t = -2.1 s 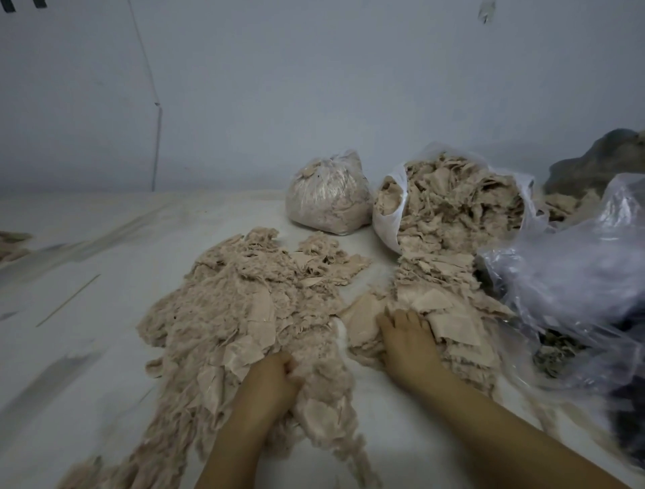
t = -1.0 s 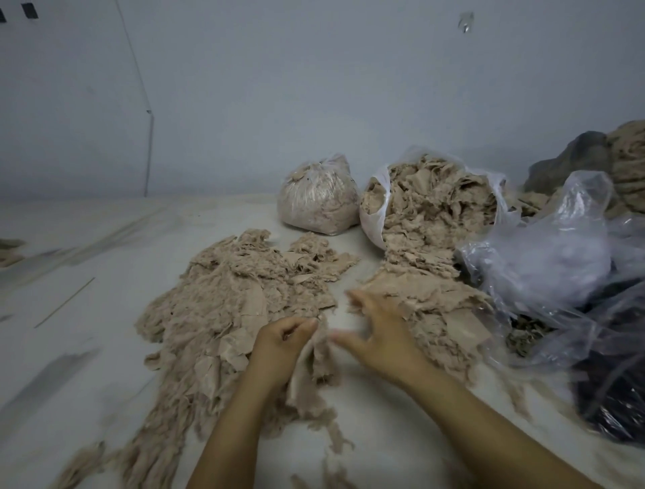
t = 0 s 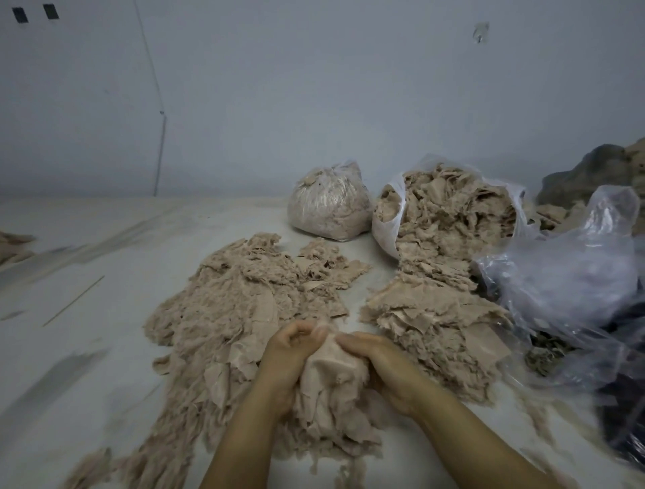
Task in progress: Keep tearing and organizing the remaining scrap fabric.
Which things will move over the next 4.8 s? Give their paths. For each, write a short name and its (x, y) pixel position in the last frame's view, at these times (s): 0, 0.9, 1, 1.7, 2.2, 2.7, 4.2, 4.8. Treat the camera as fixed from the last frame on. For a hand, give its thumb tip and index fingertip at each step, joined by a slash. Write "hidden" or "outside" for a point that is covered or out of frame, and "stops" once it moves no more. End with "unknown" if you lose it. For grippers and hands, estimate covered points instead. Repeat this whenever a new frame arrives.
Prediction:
bunch of beige fabric scraps: (333, 393) (345, 382) (344, 377) (337, 386) (340, 395) (340, 396) (312, 391) (330, 384)
large beige fabric piece: hidden hidden hidden hidden hidden hidden (412, 312) (435, 314)
left hand: (326, 329)/(324, 332) (332, 330)/(348, 356) (327, 330)/(335, 345) (317, 307)/(326, 330) (331, 317)/(342, 341) (332, 327)/(333, 342) (319, 336)/(320, 325) (333, 321)/(342, 336)
right hand: (332, 340)/(328, 351) (351, 318)/(352, 327) (351, 320)/(351, 328) (338, 332)/(330, 338) (350, 320)/(327, 343) (335, 332)/(325, 348) (427, 268)/(438, 257) (341, 340)/(344, 358)

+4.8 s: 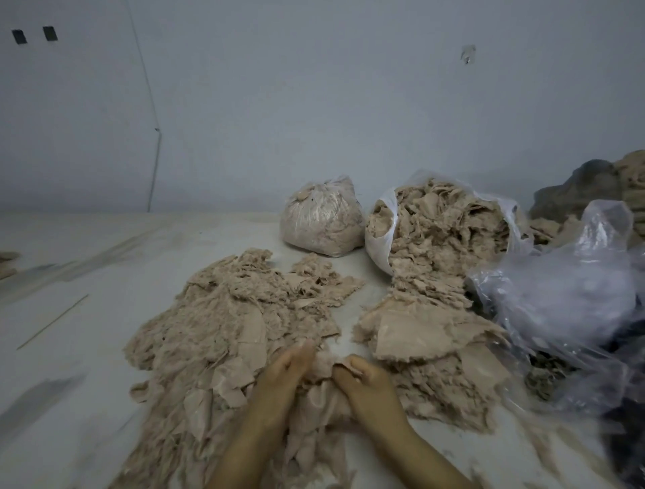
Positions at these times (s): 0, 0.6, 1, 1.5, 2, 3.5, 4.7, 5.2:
bunch of beige fabric scraps: (317, 413) (327, 419) (315, 433) (331, 427) (326, 429) (343, 469) (309, 440) (278, 452)
frayed beige fabric piece: hidden (343, 409) (338, 423) (343, 394) (341, 374) (415, 327) stops
pointed beige fabric piece: hidden hidden hidden hidden hidden hidden (319, 404) (377, 389)
left hand: (321, 343)/(331, 360) (347, 365)/(339, 365) (311, 343)/(312, 372) (325, 354)/(334, 369) (313, 341)/(318, 373) (349, 382)/(364, 407) (324, 383)/(328, 394) (275, 389)/(278, 418)
right hand: (330, 364)/(332, 385) (336, 359)/(334, 379) (322, 365)/(337, 385) (324, 359)/(320, 364) (344, 336)/(338, 342) (339, 369)/(358, 409) (366, 372)/(359, 407) (400, 321)/(392, 346)

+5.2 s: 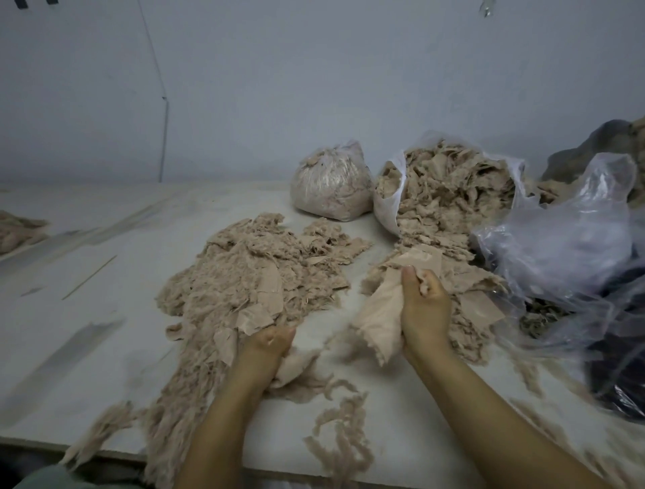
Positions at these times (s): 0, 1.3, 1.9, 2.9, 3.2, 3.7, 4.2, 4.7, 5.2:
bunch of beige fabric scraps: (297, 371) (325, 338) (330, 361) hidden hidden hidden hidden hidden hidden
pointed beige fabric piece: (383, 318) (406, 279) (406, 279) (406, 279) (406, 279) (406, 279) hidden hidden hidden
smooth beige fabric piece: hidden hidden (329, 351) (348, 358) (343, 351) (334, 332) (315, 335) (344, 308) (375, 292)
left hand: (294, 322)/(297, 345) (323, 297)/(326, 305) (313, 310)/(325, 317) (355, 308)/(348, 331) (339, 310)/(346, 327) (315, 296)/(331, 304) (304, 301)/(313, 306) (335, 278)/(345, 288) (326, 275)/(328, 302)
right hand: (405, 263)/(397, 284) (335, 313)/(331, 336) (325, 308)/(332, 319) (353, 285)/(342, 316) (347, 290)/(357, 316) (347, 309)/(333, 332) (394, 312)/(388, 294) (419, 291)/(422, 271) (385, 260)/(390, 277)

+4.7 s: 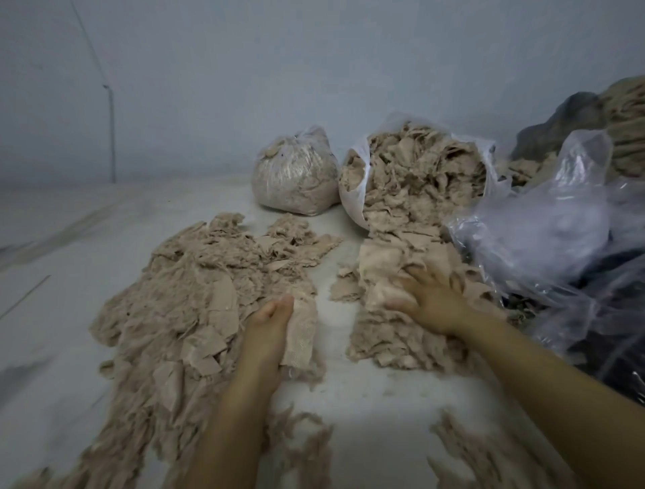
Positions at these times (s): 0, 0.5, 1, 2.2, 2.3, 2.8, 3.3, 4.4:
smooth beige fabric piece: (300, 333) (333, 316) (384, 278) (378, 298) (378, 298) (378, 298) (378, 298) hidden
ragged beige fabric clump: hidden hidden (259, 414) (296, 400) (296, 393) (267, 366) (229, 372) (342, 304)
left hand: (291, 295)/(303, 304) (278, 295)/(281, 328) (277, 365)/(277, 352) (277, 370)/(281, 357) (276, 354)/(276, 346) (256, 334)/(260, 353) (214, 339)/(207, 342) (213, 323)/(218, 333)
right hand: (389, 298)/(392, 273) (345, 272)/(351, 292) (411, 232)/(425, 224) (296, 369)/(287, 378) (297, 364)/(292, 372) (290, 362)/(291, 368) (280, 400)/(283, 421) (352, 262)/(350, 281)

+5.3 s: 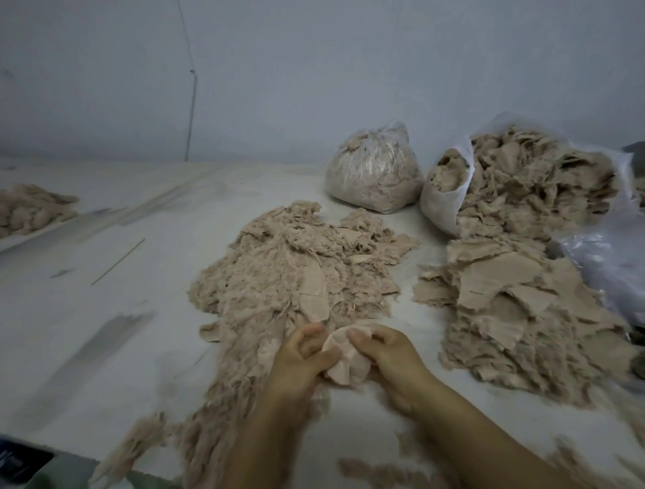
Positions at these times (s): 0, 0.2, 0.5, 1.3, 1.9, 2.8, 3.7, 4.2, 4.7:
small beige fabric piece: (348, 356) (367, 345) (379, 349) hidden hidden hidden hidden hidden hidden
flat beige fabric piece: hidden hidden hidden hidden (338, 298) (378, 358) (386, 362) (404, 359) (497, 271)
left hand: (337, 349)/(327, 329) (330, 344)/(330, 338) (332, 333)/(329, 328) (321, 321)/(309, 299) (342, 323)/(358, 322) (374, 329)/(377, 314) (392, 319)/(391, 338) (386, 317)/(390, 338) (357, 363)/(363, 361)
right hand: (347, 327)/(341, 336) (386, 316)/(389, 310) (396, 326)/(395, 305) (437, 273)/(440, 252) (367, 308)/(359, 324) (398, 330)/(403, 346) (447, 320)/(443, 342) (425, 314)/(421, 320) (390, 336)/(398, 351)

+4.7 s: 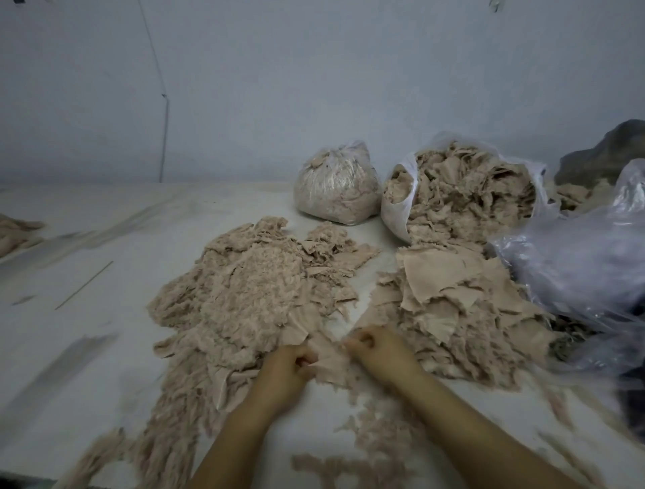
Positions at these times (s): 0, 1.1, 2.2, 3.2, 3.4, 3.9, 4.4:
thin beige fabric scrap: (329, 360) (375, 344) (341, 383) (394, 283) (424, 263) hidden hidden
large wad of beige fabric scraps: (257, 292) (257, 292) (257, 292) (257, 292) (284, 296) stops
left hand: (313, 365)/(319, 363) (315, 313)/(318, 331) (344, 331)/(346, 350) (382, 266)/(390, 262) (278, 290)/(260, 274) (271, 290)/(258, 288) (260, 268)/(278, 261)
right hand: (340, 337)/(349, 351) (369, 313)/(363, 323) (358, 368)/(359, 363) (415, 274)/(408, 268) (435, 253)/(437, 225) (312, 325)/(318, 334) (304, 277)/(284, 290)

